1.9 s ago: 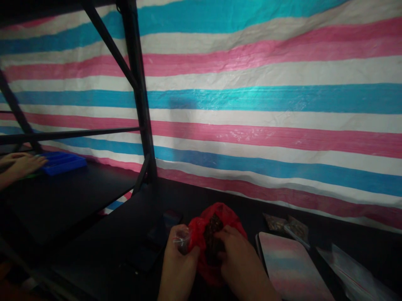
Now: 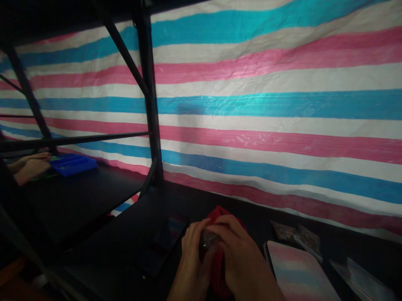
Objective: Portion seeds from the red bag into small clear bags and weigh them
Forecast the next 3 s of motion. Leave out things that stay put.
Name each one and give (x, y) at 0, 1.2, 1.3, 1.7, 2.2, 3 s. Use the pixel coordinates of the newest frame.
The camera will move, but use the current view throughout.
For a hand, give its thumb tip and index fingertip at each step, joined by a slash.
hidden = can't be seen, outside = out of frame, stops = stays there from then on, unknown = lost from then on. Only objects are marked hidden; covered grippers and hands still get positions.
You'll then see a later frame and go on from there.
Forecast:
red plastic bag of seeds: (219, 251) (228, 250) (229, 251) (229, 251) (222, 251) (222, 251)
small clear zip bag: (206, 241) (207, 243) (208, 240) (214, 229) (209, 230) (209, 228)
small clear scoop cup: (214, 236) (248, 246) (246, 242) (240, 230) (225, 237) (229, 221)
left hand: (210, 242)/(210, 222) (214, 238)/(212, 230) (213, 237)/(211, 228) (221, 225)/(221, 224) (212, 208)/(212, 220) (213, 230)/(211, 215)
right hand: (227, 250)/(201, 231) (263, 256)/(239, 245) (259, 247)/(238, 238) (250, 234)/(232, 224) (236, 244)/(219, 232) (235, 227)/(225, 215)

